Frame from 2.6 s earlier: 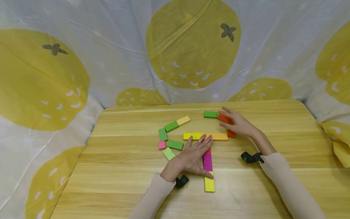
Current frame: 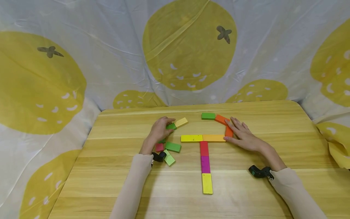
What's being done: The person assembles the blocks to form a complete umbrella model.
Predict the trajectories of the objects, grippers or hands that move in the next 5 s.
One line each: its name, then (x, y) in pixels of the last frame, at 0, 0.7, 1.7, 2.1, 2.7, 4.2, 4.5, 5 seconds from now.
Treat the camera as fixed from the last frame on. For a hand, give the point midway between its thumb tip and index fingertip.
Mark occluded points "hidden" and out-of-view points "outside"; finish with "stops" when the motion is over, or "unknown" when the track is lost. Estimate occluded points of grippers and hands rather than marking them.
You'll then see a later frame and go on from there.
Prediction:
bright green block: (170, 127) (173, 126) (177, 124) (178, 123) (191, 121) (193, 120) stops
left hand: (171, 126) (174, 124) (175, 125) (176, 124) (190, 122) (189, 121) stops

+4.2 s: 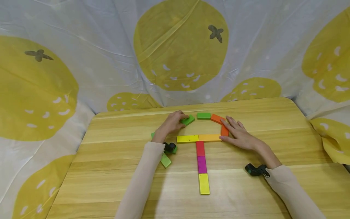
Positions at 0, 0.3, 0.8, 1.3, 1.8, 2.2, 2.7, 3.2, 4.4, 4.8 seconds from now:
left hand: (184, 121) (184, 121) (185, 120) (185, 118) (185, 118) (183, 117) (170, 123) (168, 126) (175, 123) (174, 123)

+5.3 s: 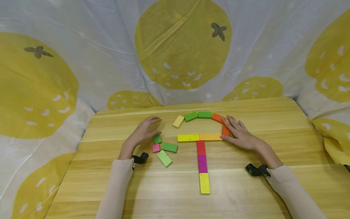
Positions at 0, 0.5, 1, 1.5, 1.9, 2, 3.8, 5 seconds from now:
green block: (157, 138) (156, 137) (156, 136) (158, 135) (167, 134) (170, 135) (173, 132) (173, 133)
left hand: (158, 127) (153, 135) (153, 136) (154, 135) (164, 135) (167, 135) (169, 127) (174, 122)

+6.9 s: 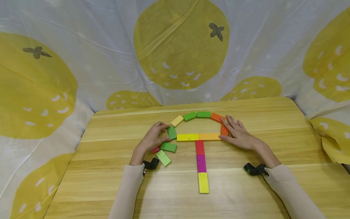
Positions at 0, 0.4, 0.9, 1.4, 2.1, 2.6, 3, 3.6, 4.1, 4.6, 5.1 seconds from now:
green block: (168, 147) (168, 147) (168, 147) (169, 150) (173, 152) (179, 158) (190, 191) (193, 196) stops
left hand: (168, 133) (166, 134) (163, 145) (165, 152) (170, 153) (176, 161) (186, 193) (190, 199) stops

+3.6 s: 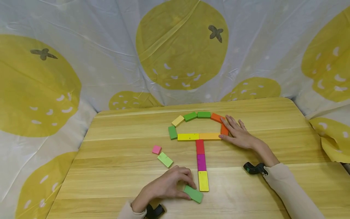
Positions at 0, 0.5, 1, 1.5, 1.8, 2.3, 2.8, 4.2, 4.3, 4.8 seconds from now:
light green block: (165, 160) (165, 160) (165, 160) (165, 160) (165, 160) (166, 161) (165, 164) (176, 182) stops
left hand: (189, 197) (190, 197) (189, 197) (189, 197) (189, 197) (168, 165) (161, 165) (171, 183) stops

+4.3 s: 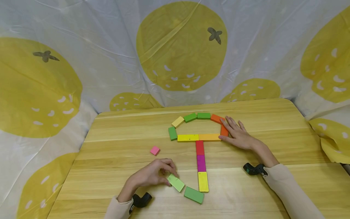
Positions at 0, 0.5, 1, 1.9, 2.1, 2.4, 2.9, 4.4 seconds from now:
small pink block: (155, 150) (155, 150) (155, 150) (155, 151) (155, 150) (155, 152) (157, 156) (168, 171)
left hand: (171, 183) (173, 183) (174, 184) (151, 151) (152, 152) (151, 152) (153, 157) (166, 173)

